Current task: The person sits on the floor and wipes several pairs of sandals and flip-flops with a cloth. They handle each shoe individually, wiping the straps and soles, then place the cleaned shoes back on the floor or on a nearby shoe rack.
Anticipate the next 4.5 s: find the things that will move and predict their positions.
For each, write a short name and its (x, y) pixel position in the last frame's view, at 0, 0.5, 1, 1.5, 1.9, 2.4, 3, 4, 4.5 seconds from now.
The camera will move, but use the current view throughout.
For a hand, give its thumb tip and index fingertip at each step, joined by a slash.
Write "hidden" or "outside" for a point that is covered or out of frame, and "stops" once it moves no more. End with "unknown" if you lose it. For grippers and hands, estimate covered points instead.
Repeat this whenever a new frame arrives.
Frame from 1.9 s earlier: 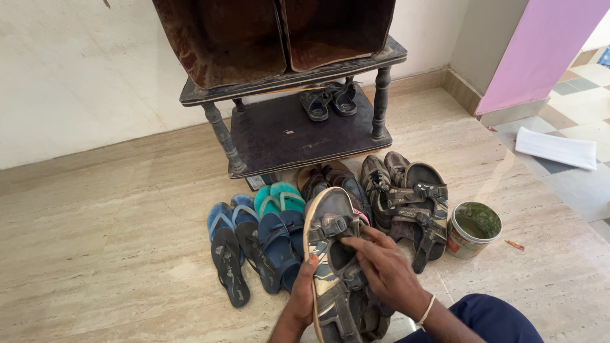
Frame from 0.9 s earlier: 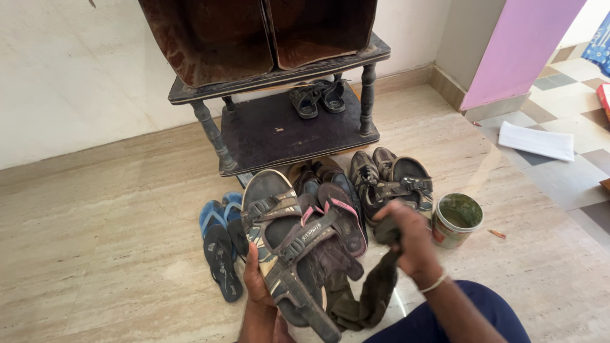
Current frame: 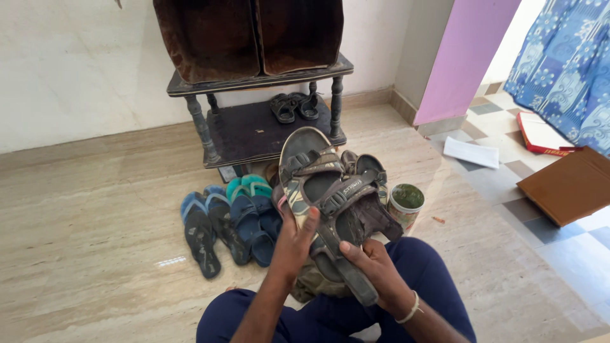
black and beige strapped sandal: (322, 202) (345, 190) (346, 183) (344, 189) (344, 191) (346, 191) (343, 195) (359, 188) (356, 189)
brown flip-flop with pink straps: (316, 189) (316, 189) (316, 189) (316, 189) (316, 189) (317, 188) (312, 199) (306, 207) (306, 207)
left hand: (312, 209)/(304, 192) (352, 201)/(341, 194) (351, 197)/(342, 189) (345, 208)/(328, 193) (348, 209)/(338, 192) (340, 212)/(331, 195) (325, 218)/(311, 208) (353, 222)/(341, 210) (357, 234)/(344, 216)
right hand: (345, 243)/(337, 253) (363, 205)/(367, 219) (357, 205)/(365, 213) (353, 208)/(361, 214) (353, 218)/(355, 219) (356, 202)/(375, 193) (348, 204)/(365, 199) (368, 201)/(371, 206) (378, 203)/(395, 190)

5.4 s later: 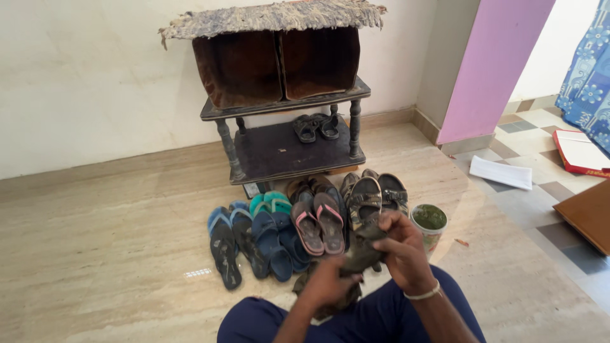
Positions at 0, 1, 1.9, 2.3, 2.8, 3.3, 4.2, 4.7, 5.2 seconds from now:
olive green cloth: (355, 259) (336, 201) (332, 166) (332, 174) (330, 173) (326, 170) (330, 169) (327, 173) (349, 212)
blue-grey buckled sandal: (305, 129) (305, 129) (305, 129) (306, 132) (308, 136) (309, 145) (311, 145) (295, 145) (297, 201)
left hand: (362, 279)/(360, 268) (313, 175)/(316, 164) (301, 140)/(300, 139) (315, 145)/(310, 142) (315, 146)/(308, 143) (317, 158)/(296, 157) (315, 159)/(299, 160) (291, 158)/(293, 163) (275, 212)/(282, 220)
right hand: (375, 246)/(385, 225) (341, 183)/(337, 169) (331, 142)/(334, 140) (329, 136)/(333, 134) (326, 138)/(330, 137) (326, 144)/(330, 144) (331, 147)/(335, 146) (330, 157)/(332, 154) (357, 177)/(362, 168)

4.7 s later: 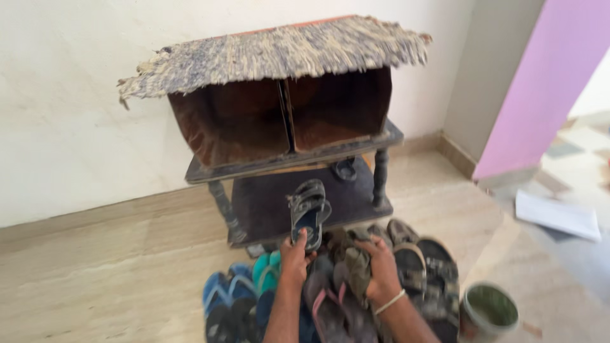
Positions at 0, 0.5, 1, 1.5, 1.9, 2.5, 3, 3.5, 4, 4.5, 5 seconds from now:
olive green cloth: (355, 262) outside outside outside outside outside outside outside outside outside outside
blue-grey buckled sandal: (308, 213) (315, 340) (337, 338) (335, 336) outside outside outside outside (322, 340) outside outside
left hand: (303, 231)/(305, 235) outside outside outside outside outside outside outside outside outside outside
right hand: (358, 244)/(361, 238) outside outside outside outside outside outside outside outside outside outside

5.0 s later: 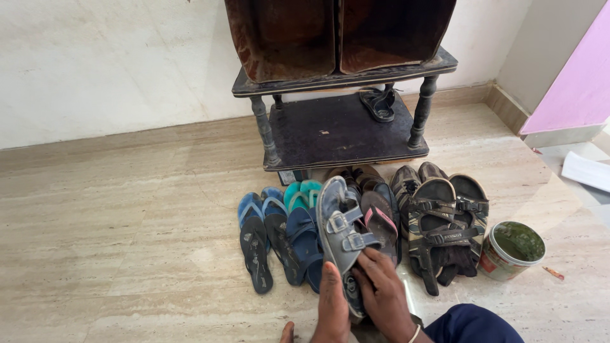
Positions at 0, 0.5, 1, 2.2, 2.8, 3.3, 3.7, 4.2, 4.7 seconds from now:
olive green cloth: (367, 329) (353, 314) (363, 326) hidden (377, 317) (375, 312) (378, 293) (380, 296) (373, 331)
blue-grey buckled sandal: (343, 240) (321, 233) (340, 240) (318, 220) (347, 241) (338, 240) (337, 240) (344, 243) (358, 249)
left hand: (325, 266)/(344, 252) (300, 253)/(327, 243) (317, 260)/(340, 251) (336, 224)/(351, 222) (333, 263)/(344, 249) (322, 257)/(333, 245) (320, 256)/(333, 244) (323, 260)/(339, 250) (332, 267)/(350, 256)
right hand: (357, 272)/(358, 255) (356, 294)/(343, 276) (362, 273)/(357, 253) unknown

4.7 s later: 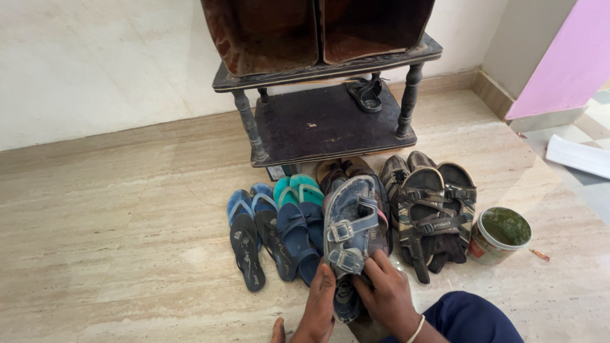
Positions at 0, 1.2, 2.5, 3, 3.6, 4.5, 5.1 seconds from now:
olive green cloth: (367, 326) (364, 324) (377, 309) (378, 317) (376, 322) (388, 306) (391, 302)
blue-grey buckled sandal: (349, 244) (338, 252) (341, 259) (346, 265) (353, 270) (344, 266) (338, 264)
left hand: (323, 265)/(342, 251) (326, 262)/(317, 249) (334, 275)/(318, 245) (336, 281)/(323, 246) (341, 286)/(332, 248) (333, 274)/(323, 252) (328, 270)/(321, 252)
right hand: (355, 276)/(362, 267) (350, 286)/(344, 265) (364, 261)/(375, 261) (359, 270)/(350, 256) (366, 278)/(353, 266) (388, 254)/(391, 250) (391, 260)/(397, 249)

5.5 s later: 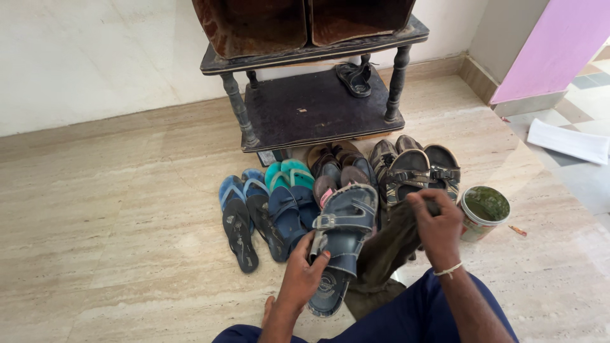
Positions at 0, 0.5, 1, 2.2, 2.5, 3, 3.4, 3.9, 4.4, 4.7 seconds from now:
olive green cloth: (386, 257) (404, 299) (415, 327) outside outside (426, 248) (419, 228) (412, 232) (418, 250) (413, 245)
blue-grey buckled sandal: (339, 246) (350, 290) (361, 341) outside (402, 317) (371, 251) (360, 235) (360, 235) (366, 244) (362, 242)
left hand: (328, 253)/(324, 231) (342, 309)/(331, 262) outside/(339, 303) outside/(386, 311) (387, 330)/(379, 283) (360, 262)/(342, 228) (344, 258)/(334, 224) (349, 247)/(334, 222) (356, 259)/(344, 226) (354, 256)/(343, 226)
right hand: (409, 198)/(414, 197) (384, 250)/(376, 232) (390, 316)/(373, 306) (472, 317)/(457, 309) (466, 303)/(438, 289) (430, 191)/(440, 174) (417, 200)/(427, 182) (402, 210)/(403, 195) (399, 233)/(384, 214) (403, 221)/(394, 211)

